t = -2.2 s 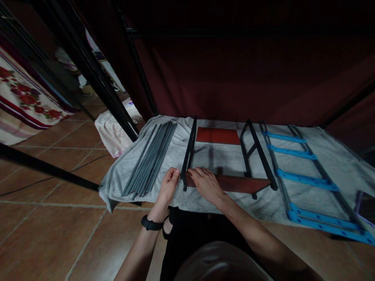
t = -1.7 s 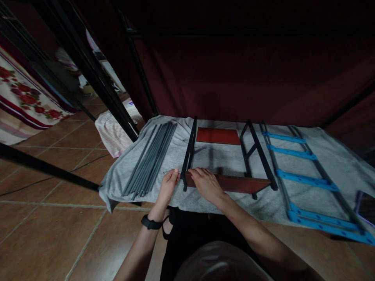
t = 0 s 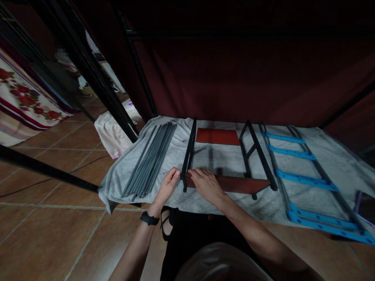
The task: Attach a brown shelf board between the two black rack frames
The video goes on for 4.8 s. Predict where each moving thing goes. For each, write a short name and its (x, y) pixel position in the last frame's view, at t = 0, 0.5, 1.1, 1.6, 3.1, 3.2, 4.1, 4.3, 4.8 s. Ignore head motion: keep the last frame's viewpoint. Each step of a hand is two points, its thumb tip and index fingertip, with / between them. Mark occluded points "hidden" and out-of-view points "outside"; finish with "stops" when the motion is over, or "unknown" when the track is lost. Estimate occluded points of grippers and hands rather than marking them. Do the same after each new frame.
small silver hex key: hidden hidden hidden hidden (290, 180) (289, 180) (280, 178) stops
left hand: (181, 171)/(179, 179) (181, 171)/(178, 178) (168, 169)/(172, 174) (165, 177)/(167, 173) (257, 185)/(258, 175) (259, 183)/(259, 175) (264, 180)/(267, 176) stops
right hand: (194, 178)/(188, 174) (194, 178)/(187, 174) (195, 178)/(188, 171) (211, 202)/(198, 196) (301, 184)/(293, 183) (293, 183)/(287, 182) (283, 179)/(276, 177) stops

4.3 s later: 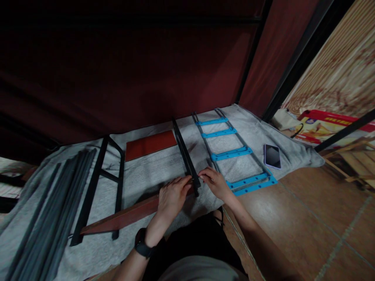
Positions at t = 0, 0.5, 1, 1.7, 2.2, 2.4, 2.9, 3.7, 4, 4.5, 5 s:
left hand: (188, 185)/(193, 177) (187, 184)/(192, 177) (186, 184)/(189, 178) (195, 189)/(192, 172) (197, 188)/(195, 173) stops

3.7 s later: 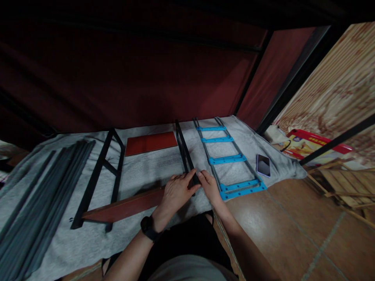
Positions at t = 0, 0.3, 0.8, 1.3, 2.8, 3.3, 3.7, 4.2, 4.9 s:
left hand: (198, 186)/(196, 170) (198, 186)/(196, 171) (198, 186)/(196, 172) (198, 186)/(196, 171) (198, 187)/(195, 171) (197, 188)/(195, 171) (128, 210)/(125, 192) (69, 221)/(79, 222) (72, 221)/(77, 223)

